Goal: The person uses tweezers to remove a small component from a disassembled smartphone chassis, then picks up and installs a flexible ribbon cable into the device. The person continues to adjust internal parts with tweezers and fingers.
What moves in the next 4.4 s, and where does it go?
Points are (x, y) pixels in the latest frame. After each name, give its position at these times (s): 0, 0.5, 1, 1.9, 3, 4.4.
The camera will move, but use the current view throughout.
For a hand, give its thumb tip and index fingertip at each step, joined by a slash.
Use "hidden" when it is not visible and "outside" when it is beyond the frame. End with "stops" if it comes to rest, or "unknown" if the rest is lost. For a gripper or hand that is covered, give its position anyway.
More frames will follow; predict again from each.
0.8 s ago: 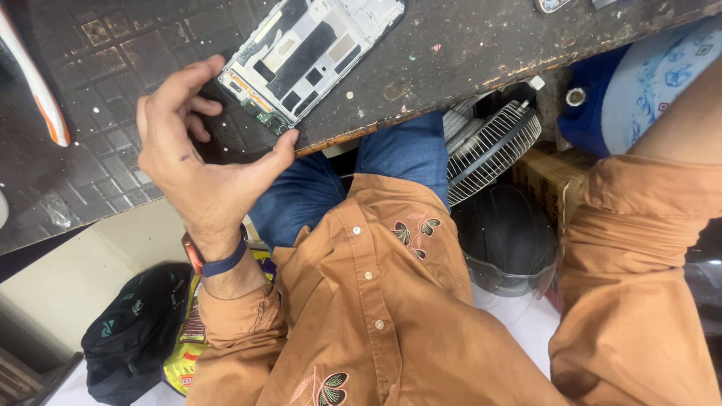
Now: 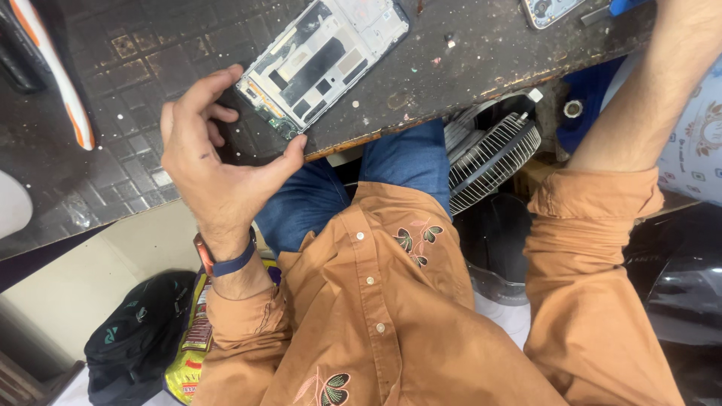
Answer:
disassembled smartphone chassis: (322, 62) (322, 61) (325, 63) (337, 68) (321, 72) (309, 80)
metal tweezers: hidden hidden (604, 40) (538, 32) (425, 19) (406, 26)
small black phone speaker module: hidden (626, 14) (546, 101) (506, 37) hidden (468, 33)
left hand: (296, 137)/(234, 89) (298, 137)/(235, 89) (296, 138)/(238, 87) (304, 138)/(247, 80) (296, 139)/(246, 101) (293, 144)/(272, 125)

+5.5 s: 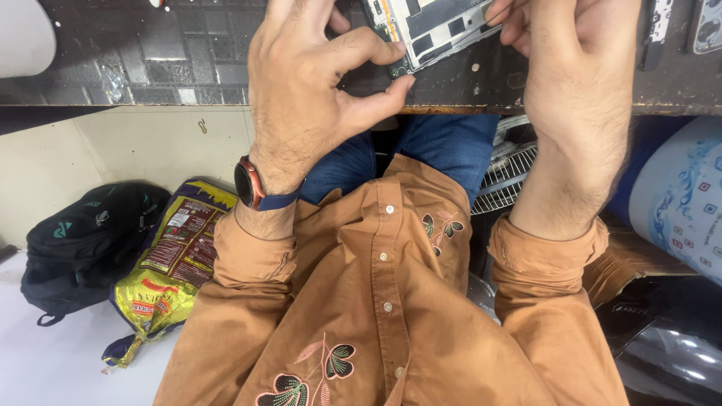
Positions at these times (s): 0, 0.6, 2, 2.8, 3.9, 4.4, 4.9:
disassembled smartphone chassis: (446, 17) (433, 20) (464, 10) outside hidden hidden hidden
metal tweezers: hidden (464, 28) (446, 79) (524, 57) hidden hidden hidden
small black phone speaker module: (658, 30) (658, 30) (658, 30) (693, 16) hidden hidden hidden
left hand: (395, 82)/(383, 56) (394, 80)/(385, 45) (389, 83)/(383, 49) (390, 74)/(374, 6) (389, 69)/(377, 22) (390, 71)/(377, 27) (393, 66)/(374, 30)
right hand: outside/(515, 0) (442, 76)/(462, 35) (465, 68)/(463, 60) (532, 59)/(551, 57) unknown

